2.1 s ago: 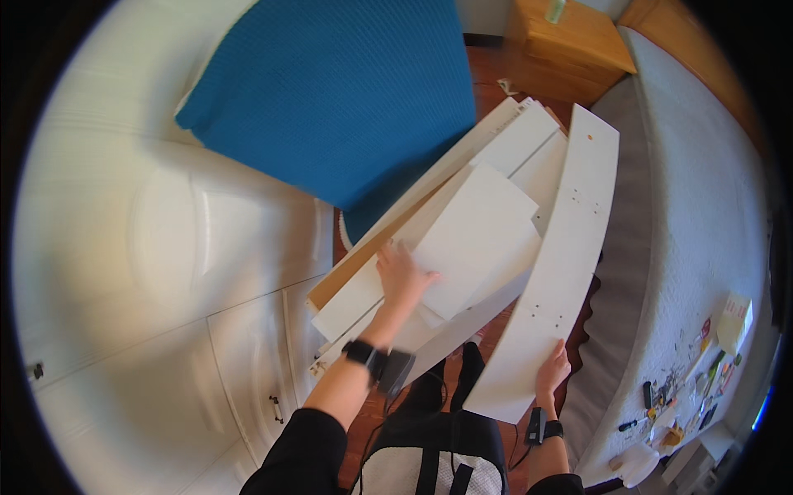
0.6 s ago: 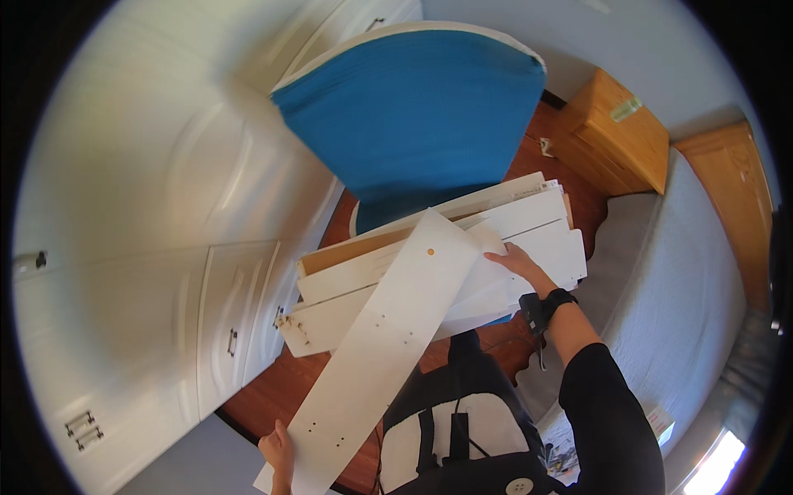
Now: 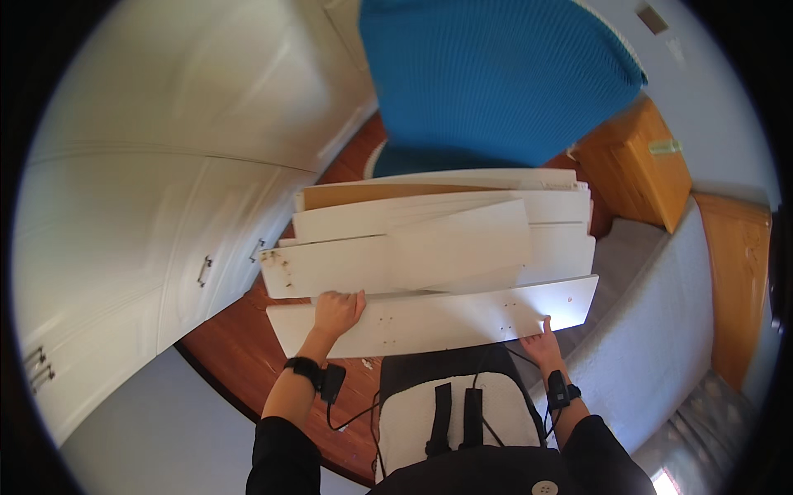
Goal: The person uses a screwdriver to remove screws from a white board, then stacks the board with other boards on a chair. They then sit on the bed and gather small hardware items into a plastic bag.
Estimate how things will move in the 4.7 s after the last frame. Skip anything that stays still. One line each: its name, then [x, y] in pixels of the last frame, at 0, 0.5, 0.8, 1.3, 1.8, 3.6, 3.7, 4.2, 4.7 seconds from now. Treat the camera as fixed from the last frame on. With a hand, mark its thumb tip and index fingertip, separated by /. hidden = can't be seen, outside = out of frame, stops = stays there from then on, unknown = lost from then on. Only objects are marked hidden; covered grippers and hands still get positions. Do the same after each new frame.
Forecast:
long white board with drilled holes: [440, 319] [445, 319] [446, 308] [445, 294] [445, 294] [445, 294] [445, 294] [420, 298] [428, 300]
stack of short white panels: [458, 245] [458, 245] [458, 245] [455, 243] [448, 265] [446, 268] [448, 280] [456, 311] [456, 311]
left hand: [362, 294]/[349, 309] [370, 289]/[362, 294] [364, 261]/[362, 260] [377, 230]/[390, 241] [406, 233]/[393, 230] [387, 244]/[381, 248] [392, 254]/[384, 259] [316, 287]/[304, 295] [276, 285]/[295, 299]
right hand: [549, 314]/[529, 315] [534, 338]/[524, 335] [527, 330]/[521, 326] [539, 235]/[542, 226] [502, 248]/[522, 241] [507, 249]/[518, 239] [506, 256]/[518, 246] [570, 286]/[579, 285] [588, 278]/[582, 283]

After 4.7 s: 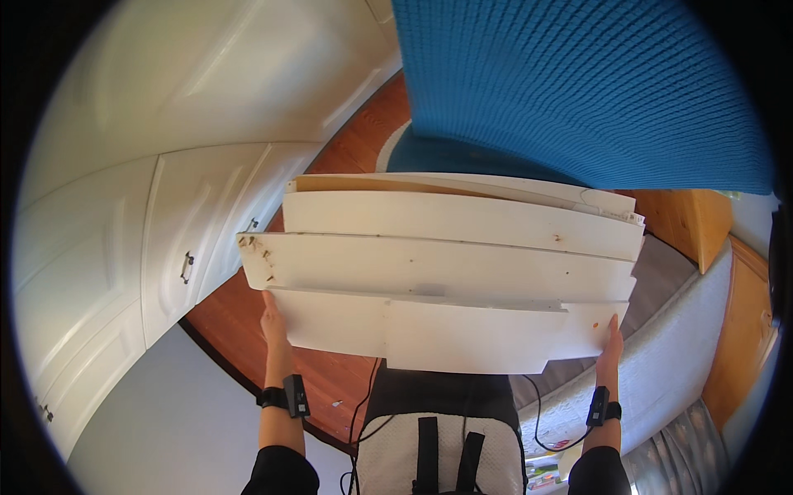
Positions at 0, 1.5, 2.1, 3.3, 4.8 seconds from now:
long white board with drilled holes: [440, 332] [532, 441] stops
stack of short white panels: [471, 337] [470, 318] hidden [535, 402] [535, 402]
left hand: [265, 289]/[287, 301] [458, 450]/[461, 447] [539, 429]/[534, 418] outside [501, 411]/[513, 406]
right hand: [616, 316]/[607, 316] [520, 271]/[520, 243] [237, 431]/[243, 417] outside [496, 421]/[480, 418]

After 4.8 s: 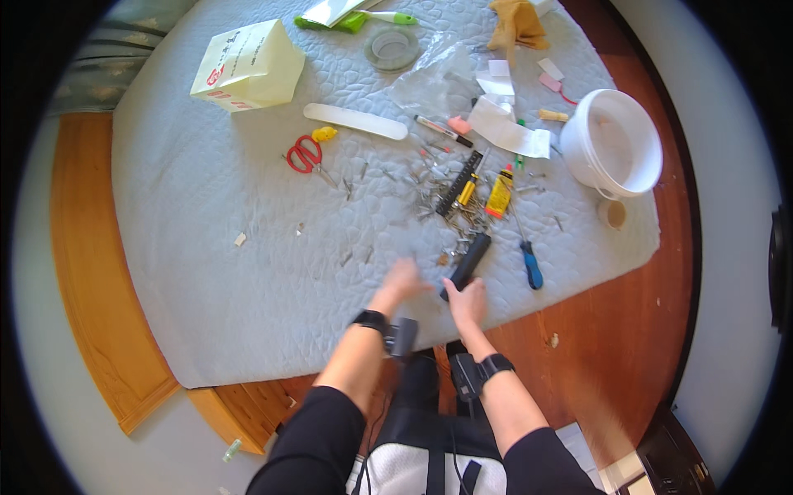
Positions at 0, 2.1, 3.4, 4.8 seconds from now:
black electric screwdriver: [467, 264] [568, 235] stops
clear plastic bag: [434, 77] [434, 77] [426, 285] [454, 326]
left hand: [430, 291]/[410, 272] [238, 305]/[233, 305] [414, 282]/[418, 292] [454, 175]/[450, 165]
right hand: [443, 280]/[470, 282] [537, 363]/[544, 360] [436, 309]/[445, 305] [467, 345]/[471, 342]

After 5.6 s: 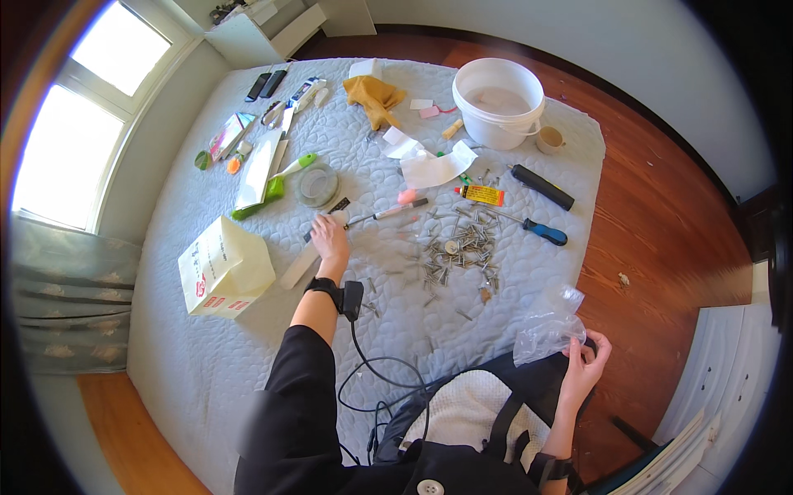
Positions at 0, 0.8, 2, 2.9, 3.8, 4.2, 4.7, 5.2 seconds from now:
clear plastic bag: [549, 324] [546, 314] [510, 309] [477, 283] [523, 310] [524, 312] [520, 312] [487, 302]
black screwdriver bit holder: [327, 218] [339, 207] stops
bunch of metal screws and fittings: [461, 250] [461, 250] [461, 250] [461, 250] [461, 250] [464, 238] [446, 263] [437, 288]
left hand: [341, 228]/[338, 220] [352, 266]/[347, 262] [402, 216]/[396, 214] [408, 226]/[403, 236] [462, 229]/[474, 235] [461, 206]/[449, 208] [464, 268]/[458, 265] [460, 272]/[444, 284]
right hand: [576, 339]/[588, 335] [578, 337]/[574, 309] [531, 324]/[533, 289] [484, 299]/[492, 266] [533, 328]/[547, 292] [540, 335]/[552, 296] [533, 333]/[543, 298] [494, 321]/[501, 280]

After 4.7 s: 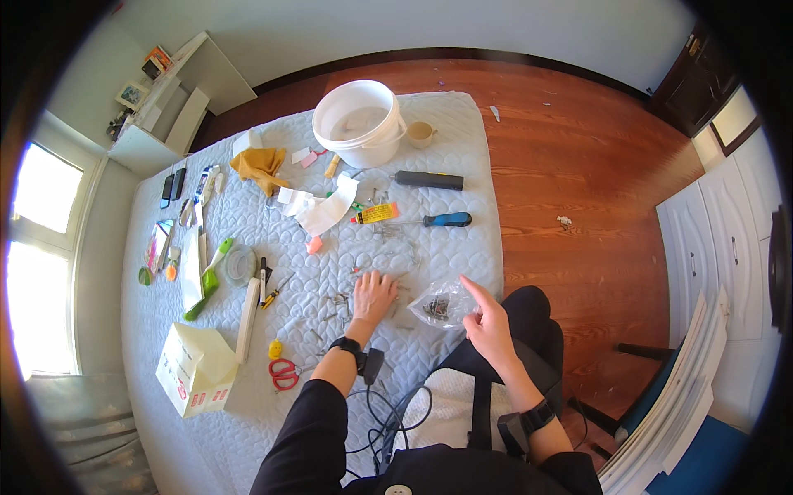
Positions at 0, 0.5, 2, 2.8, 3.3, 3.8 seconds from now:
clear plastic bag: [442, 306] [408, 309] [419, 307] [432, 319] [443, 313] [439, 309]
bunch of metal screws and fittings: [378, 287] [368, 315] hidden hidden hidden [435, 308]
left hand: [393, 285]/[386, 285] [377, 293]/[367, 309] [381, 315]/[374, 307] [350, 291]/[346, 304] [402, 294]/[417, 299] [307, 313]/[302, 315]
right hand: [470, 317]/[464, 282] [426, 323]/[413, 285] [437, 318]/[436, 280] [398, 327]/[395, 284] [408, 321]/[415, 276] [469, 318]/[461, 274]

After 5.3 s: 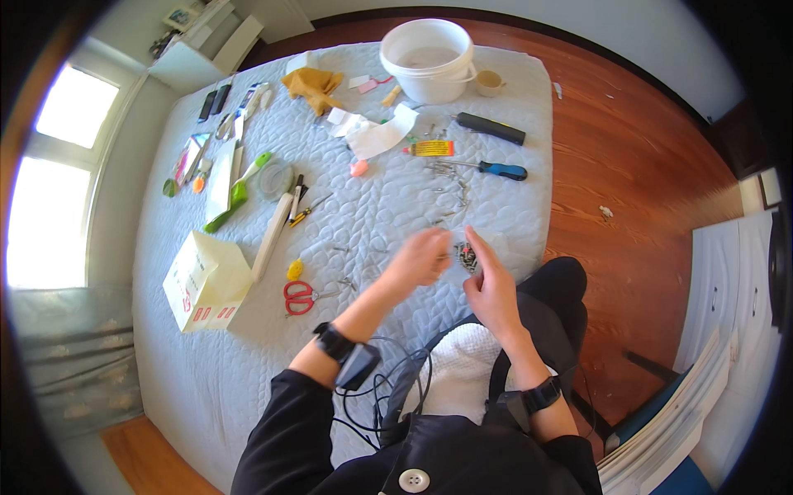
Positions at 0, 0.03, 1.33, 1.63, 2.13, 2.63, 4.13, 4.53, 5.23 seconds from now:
clear plastic bag: [468, 256] [469, 257] [463, 262] [468, 263] [467, 265] [469, 263] [486, 265] stops
bunch of metal screws and fittings: [467, 256] [469, 259] [467, 260] [467, 262] [465, 264] [468, 263] [488, 261] stops
left hand: [434, 245]/[433, 249] [451, 255]/[450, 251] [391, 253]/[390, 247] [453, 265]/[454, 247] [356, 372]/[351, 373] [409, 310]/[402, 305] [386, 266]/[382, 264] [440, 256]/[437, 253] [442, 235]/[449, 216]
right hand: [478, 279]/[477, 233] [478, 279]/[476, 233] [490, 282]/[487, 236] [485, 282]/[480, 235] [494, 287]/[488, 241] [497, 288]/[495, 242] [512, 287]/[517, 238] stops

